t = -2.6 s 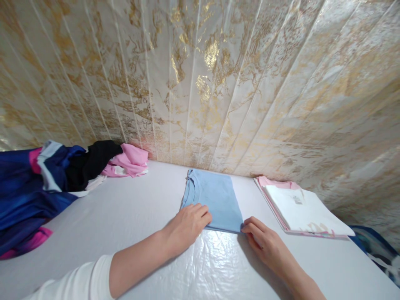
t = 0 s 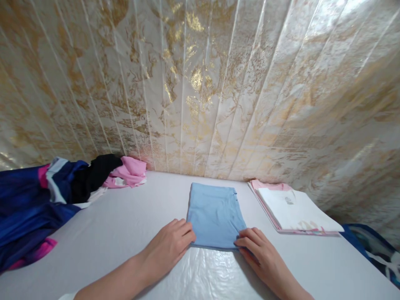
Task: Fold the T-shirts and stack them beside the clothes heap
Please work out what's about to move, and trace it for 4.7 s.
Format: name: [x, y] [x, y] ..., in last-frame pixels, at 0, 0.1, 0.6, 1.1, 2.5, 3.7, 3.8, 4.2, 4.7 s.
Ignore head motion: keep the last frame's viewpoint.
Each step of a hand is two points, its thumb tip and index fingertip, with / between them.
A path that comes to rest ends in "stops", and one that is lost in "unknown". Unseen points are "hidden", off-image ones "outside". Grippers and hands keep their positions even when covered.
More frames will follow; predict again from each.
left hand: [185, 242]/[192, 247] [184, 243]/[192, 249] [201, 247]/[217, 233] [210, 257]/[225, 231] [217, 268]/[230, 245] [198, 234]/[206, 212] [199, 236]/[206, 214] [198, 237]/[204, 213] [202, 217]/[204, 199]
right hand: [242, 246]/[235, 248] [246, 245]/[239, 249] [255, 252]/[244, 249] [250, 246]/[245, 249] [255, 250]/[260, 256] [222, 239]/[213, 222] [211, 238]/[210, 217] [210, 228]/[210, 210] [206, 212]/[207, 199]

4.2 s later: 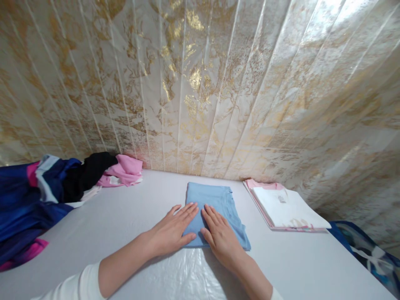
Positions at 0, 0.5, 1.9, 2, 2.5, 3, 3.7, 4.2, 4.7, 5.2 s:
light blue T-shirt: [212, 214] [212, 214] [212, 214] [212, 214] [214, 214] [213, 214] [213, 214] [213, 214] [208, 221] [209, 230]
left hand: [194, 236]/[201, 212] [198, 216]/[201, 198] [183, 248]/[192, 236] [183, 244]/[185, 241] [187, 240]/[191, 239] [176, 246]/[188, 245] [179, 249]/[187, 250] [199, 231]/[205, 212] [204, 249]/[199, 236] [189, 223]/[197, 212]
right hand: [206, 227]/[207, 209] [203, 211]/[204, 198] [201, 227]/[206, 208] [200, 227]/[206, 208] unknown

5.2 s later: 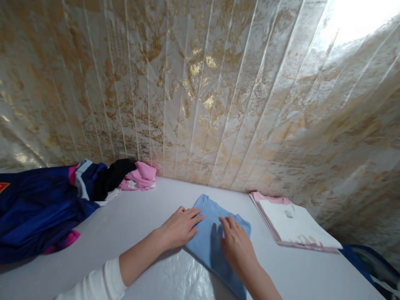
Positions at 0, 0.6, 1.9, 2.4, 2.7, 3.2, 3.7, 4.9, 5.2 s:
light blue T-shirt: [216, 238] [206, 237] [203, 220] [203, 220] stops
left hand: [197, 229]/[205, 219] [194, 240]/[199, 239] [187, 247]/[192, 243] [186, 240]/[187, 241] [178, 239]/[180, 238] [165, 236]/[175, 242] [163, 244]/[180, 240] [191, 261]/[202, 233] [185, 254]/[197, 230]
right hand: [228, 238]/[218, 220] [226, 232]/[210, 218] [216, 245]/[213, 240] [217, 249]/[215, 253] [218, 249]/[215, 254] [225, 255]/[214, 255] [228, 264]/[217, 257] [209, 247]/[207, 226] [205, 227]/[204, 212]

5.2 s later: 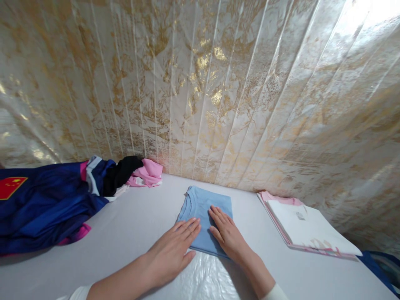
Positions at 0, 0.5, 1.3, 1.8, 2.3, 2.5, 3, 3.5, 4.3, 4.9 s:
light blue T-shirt: [206, 219] [206, 221] [193, 225] stops
left hand: [192, 251]/[203, 227] [197, 265]/[208, 235] [188, 228]/[188, 209] [189, 214]/[186, 197] [187, 217]/[187, 201] [188, 223]/[190, 207] [180, 230]/[183, 212] [178, 231]/[181, 211] [184, 208]/[183, 193] [181, 211]/[183, 197]
right hand: [212, 225]/[211, 210] [204, 210]/[204, 197] [196, 220]/[204, 205] [199, 213]/[207, 200] [199, 215]/[208, 202] [196, 221]/[206, 207] [201, 222]/[209, 209] [203, 224]/[210, 210] [199, 210]/[210, 199] [198, 213]/[209, 202]

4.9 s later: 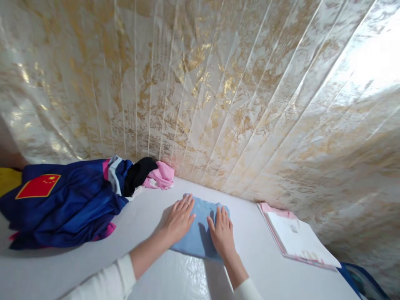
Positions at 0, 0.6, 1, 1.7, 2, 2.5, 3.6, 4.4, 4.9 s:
light blue T-shirt: [201, 226] [201, 226] [201, 226] [210, 226] [244, 238] [307, 224] [302, 232] stops
left hand: [194, 214]/[196, 201] [190, 231]/[191, 214] [181, 230]/[179, 216] [185, 220]/[192, 210] [225, 221]/[231, 211] [296, 223]/[290, 217] [293, 240]/[289, 238] [281, 246]/[290, 246] [302, 247]/[299, 231]
right hand: [208, 217]/[218, 207] [208, 231]/[216, 218] [220, 233]/[227, 222] [233, 231]/[234, 217] [264, 235]/[255, 223] [321, 225]/[313, 221] [300, 221]/[295, 217] [275, 204]/[271, 205] unknown

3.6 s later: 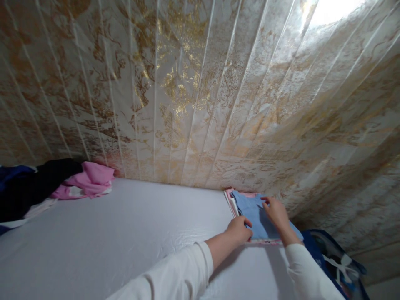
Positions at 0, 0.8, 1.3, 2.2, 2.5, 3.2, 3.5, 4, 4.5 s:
black T-shirt with elephant print: [38, 185] [38, 185] [38, 185] [38, 185] [38, 185] [38, 185] [38, 175] [19, 104] [137, 216]
left hand: [255, 227]/[252, 225] [242, 238]/[251, 235] [261, 234]/[259, 216] [256, 256]/[260, 237] [195, 272]/[203, 242] [15, 225]/[21, 215] [27, 166]/[21, 160] outside [90, 115]/[119, 89]
right hand: [263, 204]/[259, 200] [239, 191]/[236, 192] unknown

